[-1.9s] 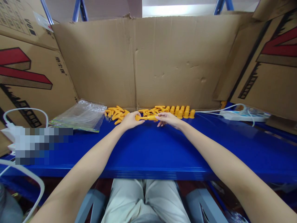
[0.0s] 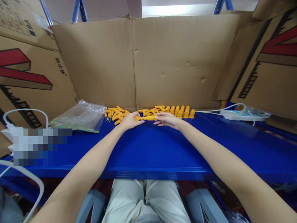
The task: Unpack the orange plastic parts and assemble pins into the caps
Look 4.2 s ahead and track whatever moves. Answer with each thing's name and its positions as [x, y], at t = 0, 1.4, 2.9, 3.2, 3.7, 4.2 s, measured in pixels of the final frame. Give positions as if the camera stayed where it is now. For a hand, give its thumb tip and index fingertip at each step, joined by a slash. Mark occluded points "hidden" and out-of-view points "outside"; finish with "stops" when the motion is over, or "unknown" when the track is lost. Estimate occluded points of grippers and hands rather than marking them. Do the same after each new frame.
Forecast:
orange T-handle corkscrew pin: [140, 118] [140, 118] [160, 107] stops
orange plastic cap: [152, 118] [153, 117] hidden hidden hidden [167, 112]
right hand: [155, 118]/[154, 115] [155, 114]/[155, 117] [159, 114]/[157, 112] [159, 112]/[158, 110] [161, 106]/[161, 107] [172, 110]/[169, 109]

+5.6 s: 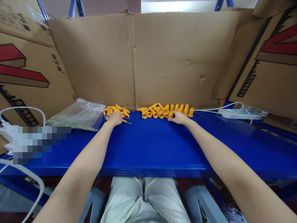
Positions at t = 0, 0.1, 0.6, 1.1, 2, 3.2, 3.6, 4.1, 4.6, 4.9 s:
orange T-handle corkscrew pin: [123, 121] [124, 121] [125, 119] [139, 117] stops
orange plastic cap: [171, 115] [170, 115] [170, 116] [157, 117] [154, 116] [151, 116] stops
left hand: [123, 117]/[121, 115] [122, 116]/[120, 115] [122, 115]/[121, 113] [135, 117]/[136, 116] [140, 119]/[140, 118] [139, 120]/[139, 117] [140, 119]/[140, 118] [140, 119]/[140, 118] stops
right hand: [169, 119]/[171, 117] [168, 119]/[171, 117] [169, 119]/[169, 115] [158, 120]/[156, 118] [153, 120]/[150, 113] [153, 115]/[156, 119] [154, 111]/[155, 119] [154, 111]/[156, 117] [153, 114]/[156, 117] [153, 113]/[156, 119]

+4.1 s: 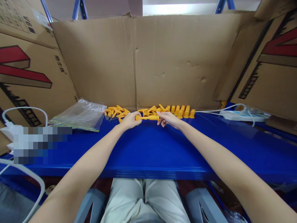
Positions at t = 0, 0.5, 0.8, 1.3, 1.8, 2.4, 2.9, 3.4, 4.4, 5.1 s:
left hand: [141, 120]/[141, 118] [143, 120]/[140, 118] [143, 121]/[140, 118] [143, 120]/[140, 118] [145, 121]/[141, 119] [146, 122]/[143, 117] [147, 122]/[142, 119] [147, 122]/[143, 118] [147, 121]/[144, 117] [144, 123]/[141, 118]
right hand: [155, 112]/[157, 118] [154, 115]/[157, 118] [155, 114]/[157, 120] [154, 117]/[156, 117] [154, 120]/[152, 115] [154, 123]/[155, 123] [152, 122]/[152, 121] [152, 121]/[151, 116] [152, 121]/[154, 122] [155, 123]/[155, 117]

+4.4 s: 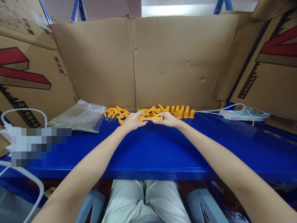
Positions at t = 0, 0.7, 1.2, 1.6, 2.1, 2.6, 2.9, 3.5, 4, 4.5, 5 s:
orange T-handle corkscrew pin: [143, 119] [141, 119] [141, 119] [147, 108] [146, 102] [150, 107] stops
orange plastic cap: [158, 118] [154, 119] [155, 119] [160, 103] hidden hidden hidden [153, 113] stops
left hand: [146, 122]/[143, 118] [143, 123]/[141, 119] [144, 122]/[141, 118] [146, 117]/[141, 106] [142, 121]/[141, 121] [143, 123]/[142, 123] stops
right hand: [152, 122]/[154, 122] [154, 123]/[154, 118] [154, 123]/[154, 119] [157, 103]/[159, 101] [151, 110]/[147, 110] [151, 115]/[147, 114] [149, 112]/[147, 109] [168, 107]/[165, 105] [165, 109]/[163, 109] [172, 111]/[168, 109] [170, 112]/[167, 109]

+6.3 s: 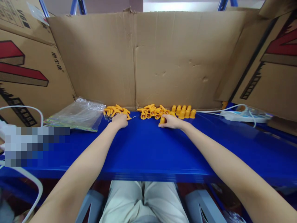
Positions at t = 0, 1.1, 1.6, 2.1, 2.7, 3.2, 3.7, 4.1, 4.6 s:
orange T-handle corkscrew pin: [128, 118] [140, 117] [138, 118] [140, 118] stops
orange plastic cap: [162, 121] [154, 119] [156, 119] [155, 117] stops
left hand: [124, 122]/[126, 120] [137, 118]/[138, 118] [133, 119]/[134, 118] [141, 120]/[141, 116] [138, 121]/[138, 117] [139, 121]/[140, 117] stops
right hand: [160, 125]/[162, 122] [155, 122]/[153, 117] [157, 121]/[155, 117] [155, 120]/[153, 116] [155, 121]/[154, 116] [157, 112]/[157, 123] [156, 113]/[156, 122] [159, 108]/[156, 123] [155, 113]/[156, 120]

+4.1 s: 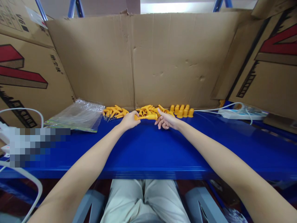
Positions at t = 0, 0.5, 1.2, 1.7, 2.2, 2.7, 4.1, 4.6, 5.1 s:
orange T-handle corkscrew pin: [139, 117] [139, 117] [139, 117] [140, 118] [139, 118] [142, 100] [148, 106] stops
orange plastic cap: [152, 116] [152, 117] [151, 117] [152, 117] [152, 117] [154, 99] hidden hidden hidden
left hand: [139, 121]/[140, 117] [140, 120]/[139, 117] [142, 121]/[139, 118] [142, 122]/[139, 118] [141, 122]/[139, 117] [140, 120]/[139, 114] [141, 124]/[140, 124] [139, 123]/[139, 123] [121, 121]/[124, 117]
right hand: [158, 108]/[155, 123] [153, 113]/[155, 119] [153, 115]/[154, 118] [153, 119]/[153, 118] [153, 118]/[154, 117] [150, 100]/[152, 97] [170, 117]/[168, 115] [175, 119]/[168, 114] [172, 120]/[172, 117]

